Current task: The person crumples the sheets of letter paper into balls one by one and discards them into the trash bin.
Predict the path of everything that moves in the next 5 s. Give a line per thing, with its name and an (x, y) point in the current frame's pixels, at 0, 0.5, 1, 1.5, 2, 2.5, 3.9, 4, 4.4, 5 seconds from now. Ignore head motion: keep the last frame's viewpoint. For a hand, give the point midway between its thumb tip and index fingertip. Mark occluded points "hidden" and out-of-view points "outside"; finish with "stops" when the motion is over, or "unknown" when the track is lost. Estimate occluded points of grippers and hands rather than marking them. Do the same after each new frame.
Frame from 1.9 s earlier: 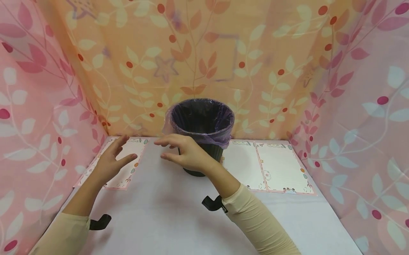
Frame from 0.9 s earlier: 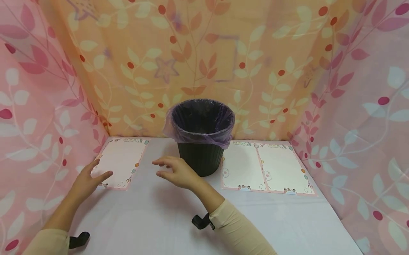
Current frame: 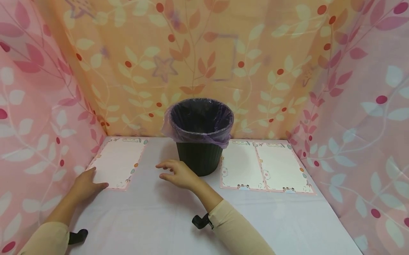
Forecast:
white letter paper with pink cartoon border: (115, 163) (125, 167) (137, 173) (143, 175) (143, 177) (141, 179) (141, 187) (141, 187) (141, 188) (139, 185)
left hand: (98, 177) (106, 184) (118, 191) (123, 195) (116, 190) (117, 179) (120, 188) (120, 188) (119, 183) (113, 170)

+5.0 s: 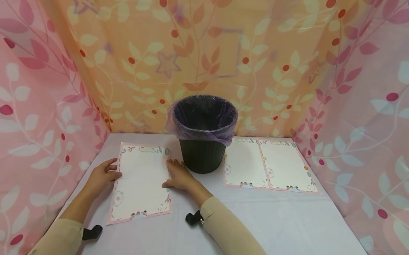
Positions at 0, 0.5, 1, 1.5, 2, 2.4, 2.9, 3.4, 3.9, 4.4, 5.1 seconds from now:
white letter paper with pink cartoon border: (142, 181) (136, 179) (132, 176) (138, 167) (150, 161) (171, 157) (194, 155) (205, 157) (202, 170) (203, 167) (205, 177)
left hand: (117, 166) (108, 164) (102, 165) (108, 165) (122, 161) (139, 158) (162, 159) (175, 162) (182, 163) (183, 159) (200, 172)
right hand: (162, 174) (162, 164) (157, 168) (165, 161) (181, 159) (202, 159) (228, 156) (235, 152) (212, 171) (214, 170) (207, 173)

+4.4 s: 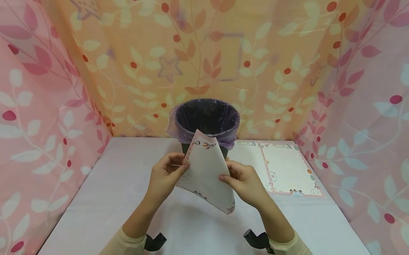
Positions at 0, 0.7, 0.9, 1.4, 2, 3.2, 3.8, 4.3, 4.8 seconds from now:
white letter paper with pink cartoon border: (206, 171) (208, 181) (202, 179) (199, 175) (197, 172) (207, 166) (205, 176) (206, 178) (195, 173)
left hand: (186, 164) (202, 177) (196, 171) (195, 172) (200, 184) (189, 163) (204, 175) (204, 177) (189, 166)
right hand: (217, 175) (210, 178) (210, 175) (201, 187) (200, 183) (222, 171) (208, 188) (204, 189) (208, 169)

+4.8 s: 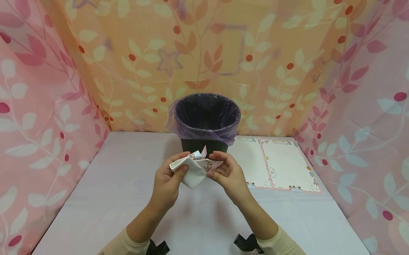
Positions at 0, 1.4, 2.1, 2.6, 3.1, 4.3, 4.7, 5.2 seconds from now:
white letter paper with pink cartoon border: (195, 169) (199, 170) (202, 173) (207, 175) (205, 169) (212, 185) (210, 166) (212, 173)
left hand: (189, 161) (188, 170) (201, 175) (201, 177) (194, 172) (203, 188) (201, 173) (203, 178)
right hand: (208, 165) (206, 172) (213, 181) (208, 174) (207, 173) (221, 177) (219, 161) (206, 173)

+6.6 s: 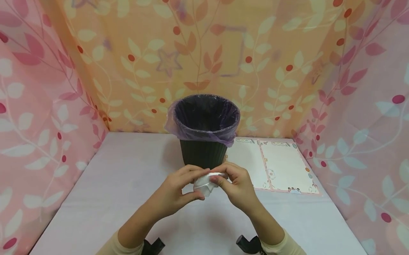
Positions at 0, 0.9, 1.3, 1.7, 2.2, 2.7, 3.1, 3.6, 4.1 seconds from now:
white letter paper with pink cartoon border: (206, 183) (203, 175) (205, 174) (204, 174) (201, 177) (202, 173) (201, 173) (203, 177) (204, 173)
left hand: (206, 186) (200, 181) (201, 179) (203, 177) (200, 178) (201, 176) stops

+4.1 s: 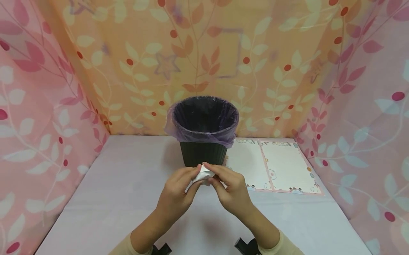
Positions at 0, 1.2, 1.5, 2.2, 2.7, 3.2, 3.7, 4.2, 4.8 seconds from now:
white letter paper with pink cartoon border: (203, 175) (201, 176) (204, 174) (204, 172) (207, 169) (207, 169) (212, 165) (219, 159) (229, 124)
left hand: (201, 177) (198, 178) (200, 178) (187, 166) (177, 134) (180, 117) stops
right hand: (206, 172) (201, 177) (204, 175) (207, 174) (210, 172) (210, 170) (215, 167) (223, 160) (234, 125)

